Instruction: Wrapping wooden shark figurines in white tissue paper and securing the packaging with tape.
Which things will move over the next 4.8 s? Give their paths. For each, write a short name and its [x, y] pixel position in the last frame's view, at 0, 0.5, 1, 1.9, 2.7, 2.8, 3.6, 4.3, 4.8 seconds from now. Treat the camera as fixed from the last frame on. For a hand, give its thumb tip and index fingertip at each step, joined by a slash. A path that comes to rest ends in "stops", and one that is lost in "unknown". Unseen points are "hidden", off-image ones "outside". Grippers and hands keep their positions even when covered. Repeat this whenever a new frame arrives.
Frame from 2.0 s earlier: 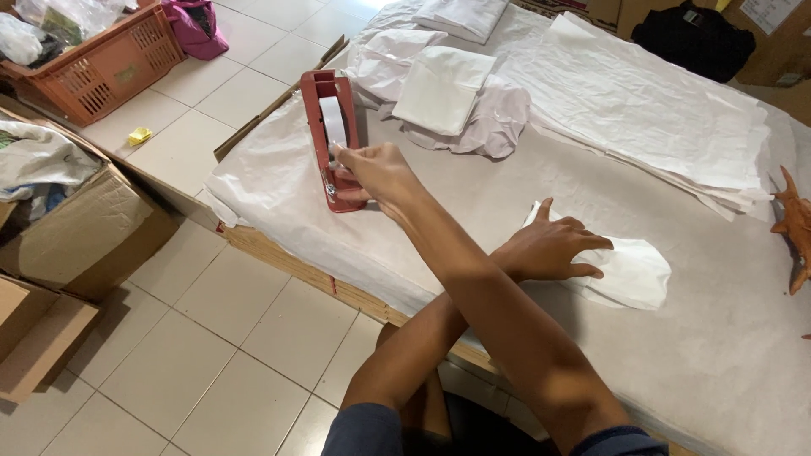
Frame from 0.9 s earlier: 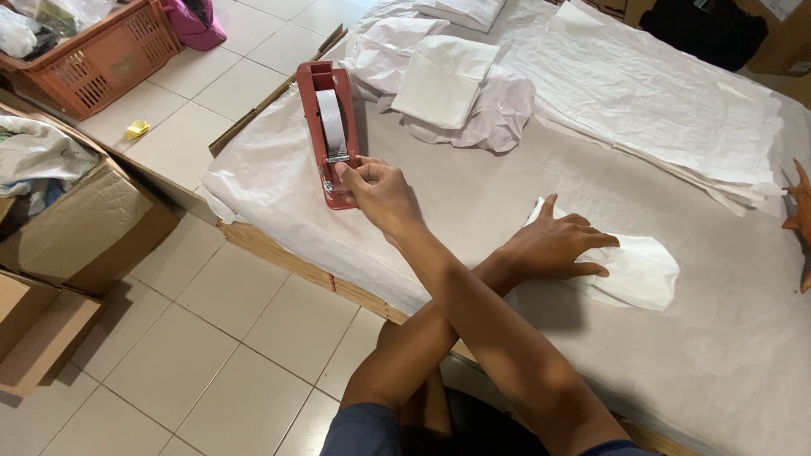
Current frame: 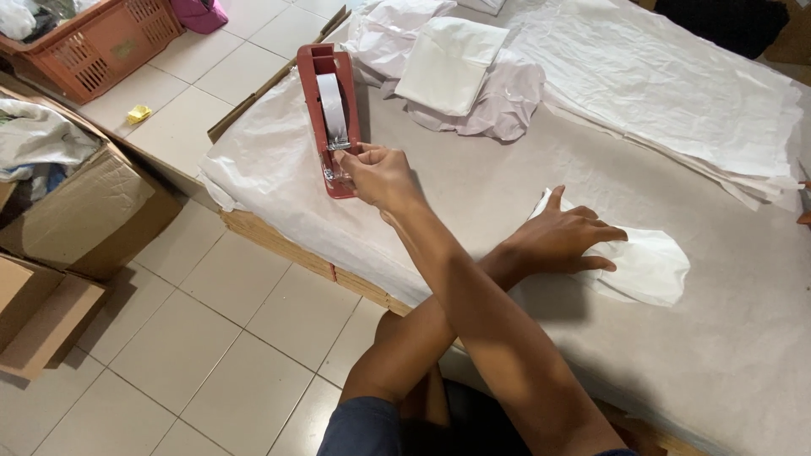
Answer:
right hand: [338, 155]/[346, 171] [337, 153]/[346, 163] [335, 153]/[345, 173] [336, 161]/[344, 175] [341, 151]/[347, 168] [341, 153]/[348, 171] [334, 160]/[346, 172] [328, 164]/[342, 174] [341, 175]/[350, 184]

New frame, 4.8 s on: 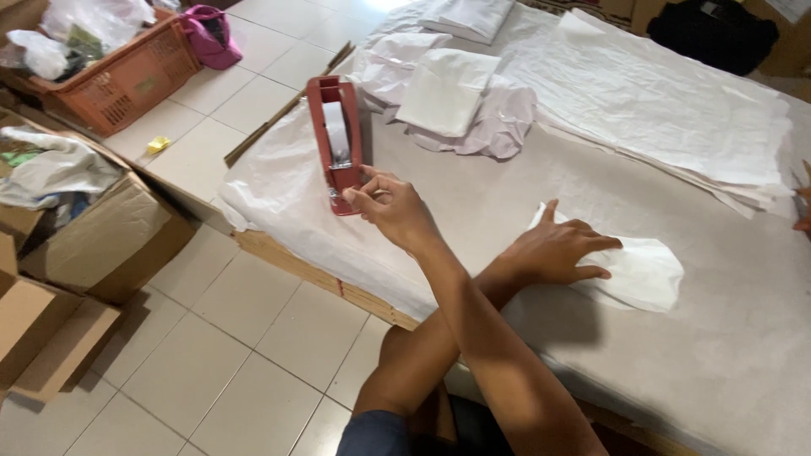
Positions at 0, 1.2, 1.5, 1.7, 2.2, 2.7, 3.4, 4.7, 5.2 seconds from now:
strip of clear tape: [346, 193] [620, 241] [614, 240] [610, 240] [606, 245] [609, 247] [605, 249] hidden hidden
left hand: [612, 277]/[620, 243] [602, 271]/[602, 227] [602, 272]/[602, 228] [602, 272]/[603, 228] [599, 274]/[606, 251] [604, 275]/[607, 256] [601, 272]/[606, 258] [604, 271]/[614, 254] [592, 265]/[608, 251]
right hand: [346, 194]/[354, 202] [627, 247]/[622, 249] [623, 248]/[618, 250] [619, 248]/[616, 251] [610, 248]/[607, 252] [613, 253]/[611, 252] [609, 250]/[616, 251] [609, 283]/[610, 257] [618, 284]/[617, 260]

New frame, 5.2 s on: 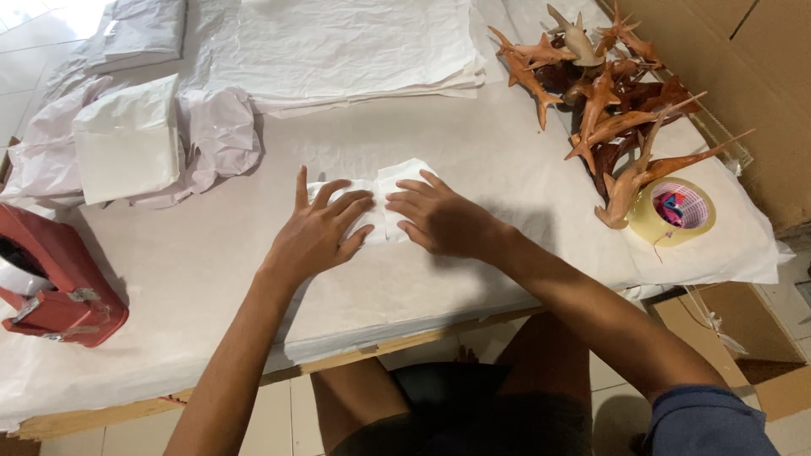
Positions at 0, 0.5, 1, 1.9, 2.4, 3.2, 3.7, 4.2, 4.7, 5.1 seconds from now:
oblong white tissue-wrapped parcel: [379, 206] [379, 207] [375, 205] [376, 204] [378, 205] [378, 205] [374, 206] [373, 208] [374, 207] [317, 194]
left hand: [367, 227]/[375, 205] [367, 231]/[376, 208] [356, 224]/[365, 195] [366, 228]/[376, 205] [359, 220]/[360, 187] [368, 223]/[374, 203] [300, 195]/[279, 175] [335, 208]/[312, 206] [340, 211]/[314, 205] [314, 236]/[305, 235]
right hand: [399, 228]/[388, 207] [402, 228]/[385, 208] [404, 217]/[385, 189] [397, 222]/[386, 208] [408, 198]/[395, 183] [396, 218]/[391, 207] [445, 173]/[449, 162] [418, 183]/[418, 182] [419, 187]/[427, 174] [335, 140]/[341, 123]

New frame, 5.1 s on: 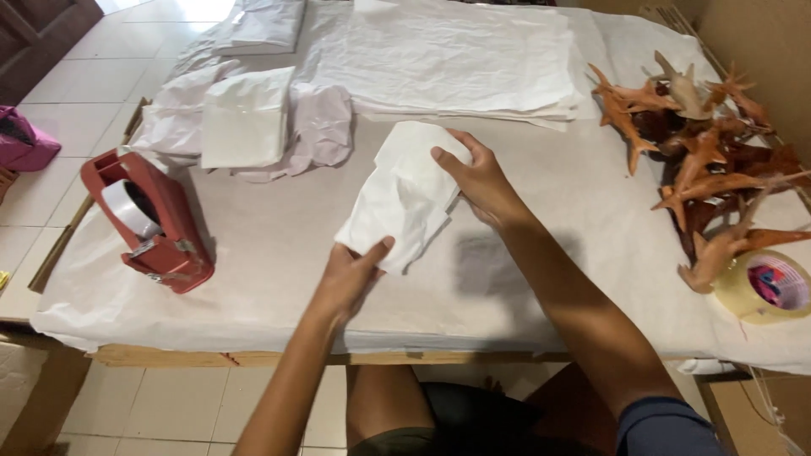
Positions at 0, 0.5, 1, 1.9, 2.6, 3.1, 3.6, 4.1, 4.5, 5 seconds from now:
oblong white tissue-wrapped parcel: [403, 195] [356, 163] [335, 84] [337, 90] [298, 106] [297, 100] [291, 101] [295, 90] [289, 96] [289, 96]
flat square white tissue parcel: [246, 119] [246, 119] [246, 116] [238, 83] [226, 112] [231, 112] [219, 113] stops
white tissue paper sheet: hidden hidden hidden hidden hidden hidden hidden hidden [455, 44] [478, 49]
left hand: [396, 234]/[381, 231] [356, 203]/[338, 199] [219, 103]/[194, 106] [223, 86]/[183, 96] [208, 124]/[174, 104] [223, 131]/[189, 108] [250, 110]/[233, 88] [316, 111]/[314, 83] [445, 121]/[452, 109] [480, 110]/[487, 106]
right hand: [432, 148]/[437, 133] [382, 137]/[386, 120] [348, 66]/[373, 68] [346, 76]/[366, 74] [310, 81]/[334, 76] [307, 79]/[328, 59] [279, 92]/[297, 73] [416, 133]/[414, 97] [495, 190]/[489, 170] [517, 193]/[509, 177]

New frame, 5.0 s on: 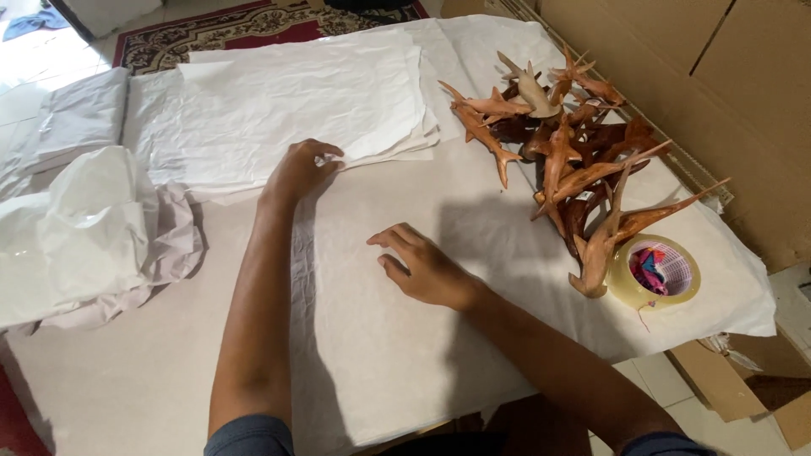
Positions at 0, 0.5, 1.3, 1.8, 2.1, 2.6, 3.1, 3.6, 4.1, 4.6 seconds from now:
white tissue paper sheet: [304, 108] [310, 105] [374, 306] [338, 349] [350, 328] [363, 336] [356, 326] [366, 328] [355, 325] [361, 337]
left hand: [334, 166]/[342, 158] [309, 101]/[305, 98] [447, 414]/[462, 392] [362, 440]/[382, 413] [327, 342]/[319, 304] [340, 337]/[331, 293] [303, 331]/[286, 294] [293, 332]/[255, 278] [298, 303]/[274, 263] [279, 307]/[264, 265]
right hand: [384, 259]/[372, 243] [385, 250]/[374, 232] [479, 264]/[471, 227] [481, 242]/[480, 200] [348, 339]/[350, 292] [364, 325]/[353, 287] [410, 288]/[403, 248] [407, 283]/[404, 241] [383, 278]/[394, 228] [467, 280]/[479, 235]

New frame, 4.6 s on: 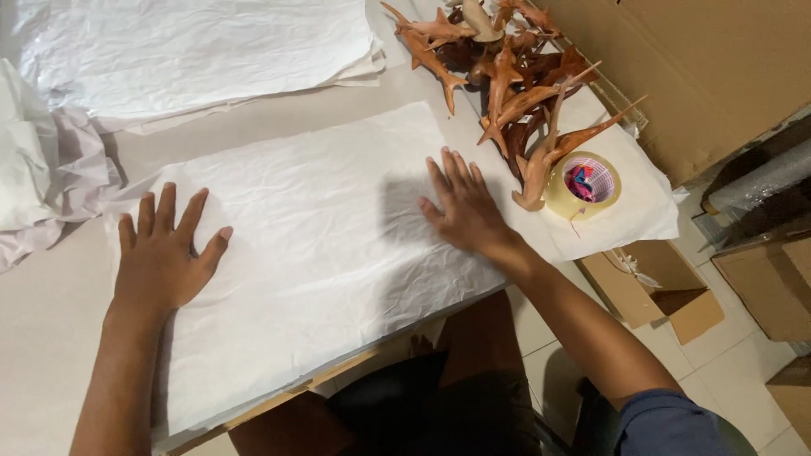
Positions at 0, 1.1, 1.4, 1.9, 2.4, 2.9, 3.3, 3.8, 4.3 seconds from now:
wooden hammerhead shark figurine: [426, 58] [416, 51] [422, 49] [353, 139] [294, 227] [306, 231] [310, 231] [307, 233] [296, 239]
left hand: [225, 232]/[202, 192] [225, 231]/[204, 198] [223, 232]/[200, 199] [222, 233]/[201, 199] [214, 235]/[198, 203] [293, 253]/[291, 207] [283, 252]/[286, 222] stops
right hand: [420, 199]/[429, 156] [454, 79]/[446, 55] [470, 67]/[459, 38] [425, 150]/[409, 140] [349, 208]/[338, 202] [357, 213]/[345, 197] [362, 212]/[352, 204] [361, 214]/[351, 207] [378, 230]/[374, 168]

